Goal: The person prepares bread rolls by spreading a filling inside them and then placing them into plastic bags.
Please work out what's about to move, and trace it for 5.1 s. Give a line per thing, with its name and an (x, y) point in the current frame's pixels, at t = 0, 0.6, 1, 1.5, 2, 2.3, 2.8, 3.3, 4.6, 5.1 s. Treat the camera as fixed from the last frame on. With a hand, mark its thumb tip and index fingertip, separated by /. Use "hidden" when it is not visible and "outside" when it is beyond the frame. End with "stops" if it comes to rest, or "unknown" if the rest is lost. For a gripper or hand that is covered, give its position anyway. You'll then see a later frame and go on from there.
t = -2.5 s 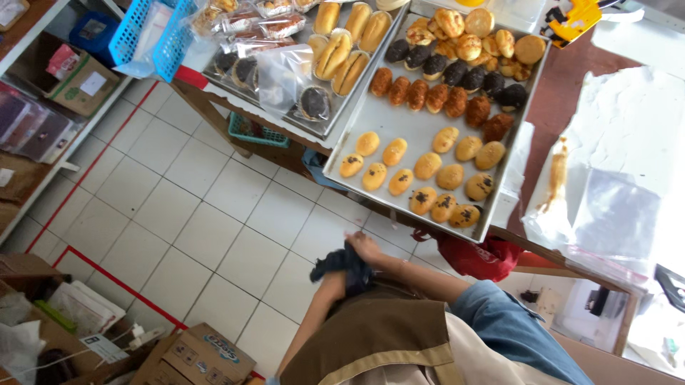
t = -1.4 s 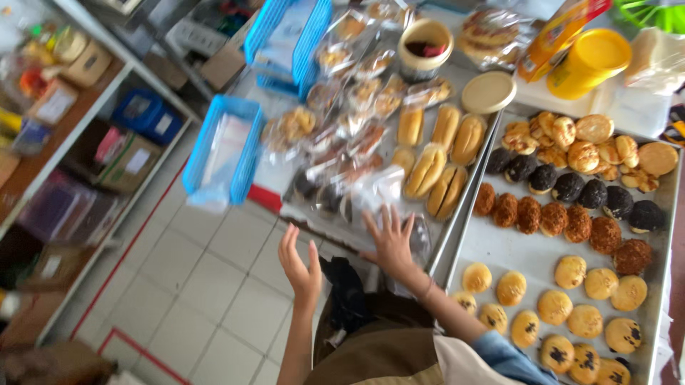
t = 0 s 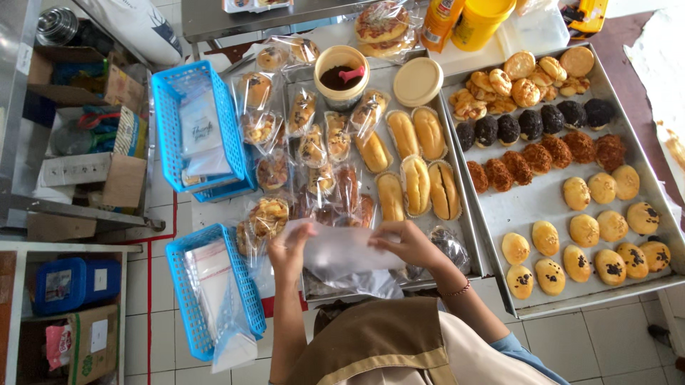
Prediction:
split bread roll in paper liner: (415, 184) (418, 175) (413, 174) (412, 195) (414, 195) (401, 194) (379, 188) (350, 148) (328, 72) (326, 67)
translucent plastic bag: (345, 252) (360, 240) stops
pink spoon: (351, 74) (351, 74) (351, 74) (351, 74) (351, 74) (351, 74) (351, 74) (374, 70) (360, 52) (360, 44)
left hand: (307, 225)/(309, 224) (368, 210)/(344, 191) (408, 198)/(376, 165) (410, 202)/(377, 170) (405, 205)/(380, 168) (396, 200)/(368, 175) (375, 192)/(349, 172) (348, 151)/(317, 138) (324, 64)/(312, 71) (322, 59)/(315, 62)
right hand: (376, 239)/(373, 237) (409, 190)/(429, 172) (410, 195)/(429, 161) (421, 201)/(427, 158) (432, 185)/(422, 168) (420, 197)/(419, 170) (405, 174)/(397, 156) (379, 69)/(383, 70) (378, 45)/(377, 55) (377, 38)/(376, 47)

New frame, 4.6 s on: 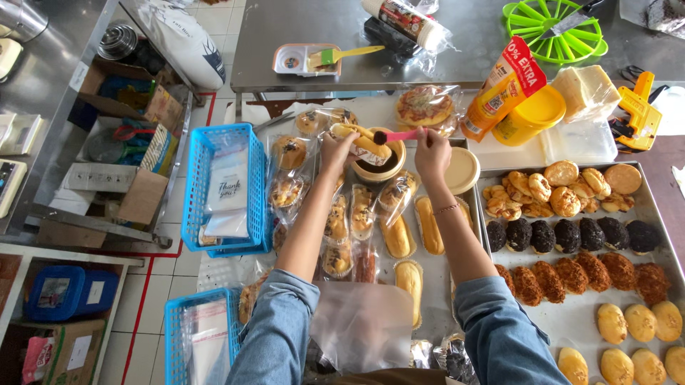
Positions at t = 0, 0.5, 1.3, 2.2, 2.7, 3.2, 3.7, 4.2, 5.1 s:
split bread roll in paper liner: (360, 142) (359, 137) (356, 136) (359, 155) (368, 154) (375, 157) (373, 151) (376, 156) (370, 154)
pink spoon: (398, 136) (399, 130) (395, 123) (406, 142) (394, 139) (392, 135) (382, 134) (390, 130) hidden
left hand: (357, 133)/(343, 135) (356, 128)/(349, 127) (353, 133)/(336, 121) (352, 142)/(326, 133) (360, 142)/(348, 131) (365, 143)/(357, 130) (369, 141)/(362, 131) (369, 146)/(361, 129) (356, 142)/(351, 129)
right hand: (421, 128)/(417, 136) (420, 123)/(418, 130) (409, 128)/(409, 128) (428, 140)/(425, 145) (415, 133)/(415, 141) (408, 132)/(408, 138) (389, 136)/(394, 137) (409, 130)/(409, 134) (376, 142)/(378, 130)

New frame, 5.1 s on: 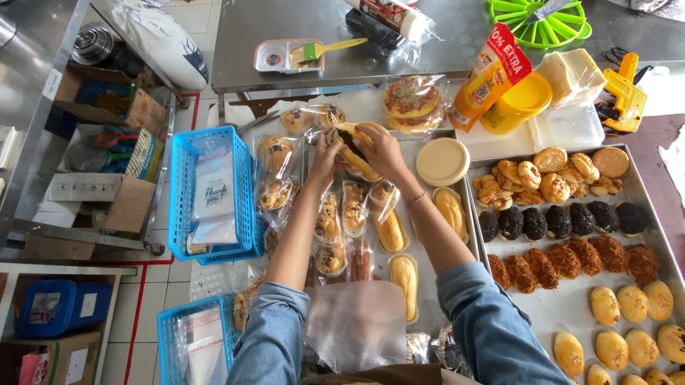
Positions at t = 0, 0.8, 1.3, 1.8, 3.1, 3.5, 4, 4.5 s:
split bread roll in paper liner: (355, 152) (356, 156) (360, 156) (372, 150) (452, 235) stops
translucent plastic bag: (356, 324) (356, 324) (356, 324) (356, 324) (356, 324) (356, 324) (356, 324) (382, 256)
dark blue cloth: hidden hidden hidden hidden hidden (402, 363) (423, 346) (402, 334)
left hand: (340, 142)/(334, 129) (349, 141)/(339, 131) (343, 139)/(343, 139) (333, 138)/(346, 143) (426, 333)/(432, 317) (472, 364)/(474, 349) (445, 355)/(440, 346) (329, 225)/(320, 227)
right hand: (358, 140)/(359, 127) (361, 136)/(358, 129) (352, 153)/(360, 132) (369, 169)/(384, 142) (451, 383)/(448, 373) outside/(428, 376) outside (457, 300)/(446, 292)

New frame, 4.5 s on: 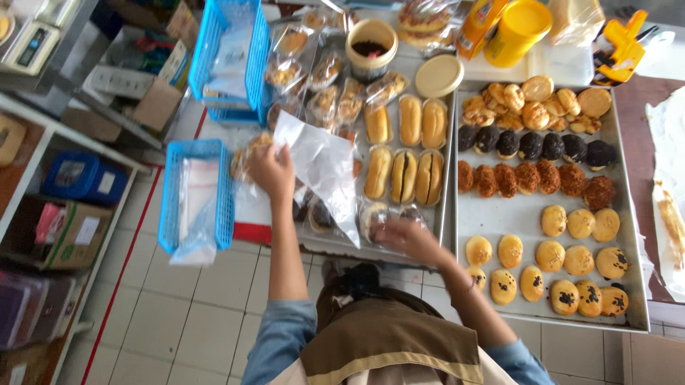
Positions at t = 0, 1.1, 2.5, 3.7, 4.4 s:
translucent plastic bag: (321, 171) (266, 123) (203, 327) outside hidden
cream tub of chocolate filling: (371, 49) (371, 49) (221, 224) outside hidden
round cream lid: (439, 76) (360, 30) (210, 236) outside hidden
left hand: (285, 147)/(277, 148) (278, 93)/(283, 105) (193, 258)/(201, 277) outside outside
right hand: (387, 231)/(381, 225) (390, 13)/(395, 4) (196, 185)/(208, 191) outside outside

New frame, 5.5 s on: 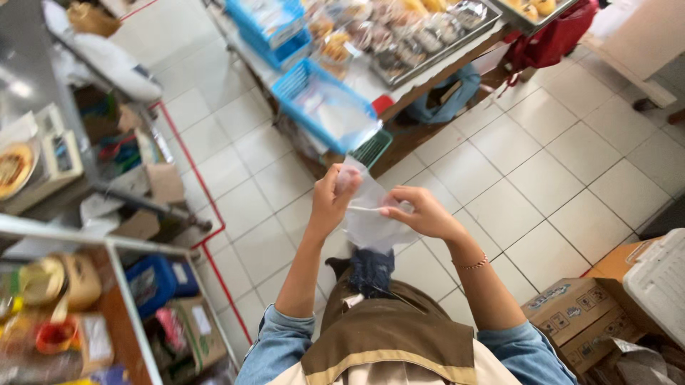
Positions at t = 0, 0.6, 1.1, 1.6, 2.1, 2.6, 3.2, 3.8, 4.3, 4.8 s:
translucent plastic bag: (369, 212) (462, 50) outside outside outside outside outside outside outside outside
left hand: (359, 180)/(356, 177) (444, 15)/(441, 22) outside outside outside outside outside outside outside outside
right hand: (381, 213)/(388, 205) (477, 33)/(476, 46) outside outside outside outside outside outside outside outside

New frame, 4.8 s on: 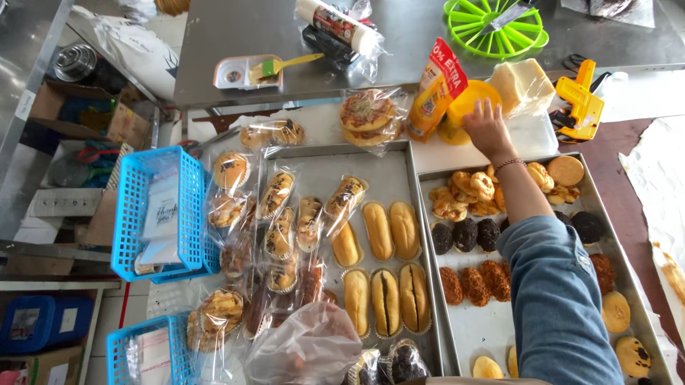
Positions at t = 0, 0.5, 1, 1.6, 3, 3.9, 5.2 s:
translucent plastic bag: (305, 345) (320, 351) (327, 353) (328, 344) (502, 326) (480, 327) (545, 320)
yellow lidded tub: (469, 111) (469, 131) (449, 142) (457, 140) (630, 143) (559, 126) outside
metal tray of assorted buns: (524, 273) (524, 273) (524, 273) (524, 273) (642, 317) outside outside
left hand: (326, 331)/(339, 315) (321, 329)/(335, 313) (315, 329)/(329, 313) (315, 335)/(330, 320) (514, 321)/(539, 321) (479, 308)/(489, 290) (564, 327)/(577, 320)
right hand: (464, 127)/(473, 116) (455, 145)/(469, 134) (447, 158)/(450, 148) (442, 153)/(449, 149) outside (521, 95)/(529, 89) (558, 379)/(564, 376)

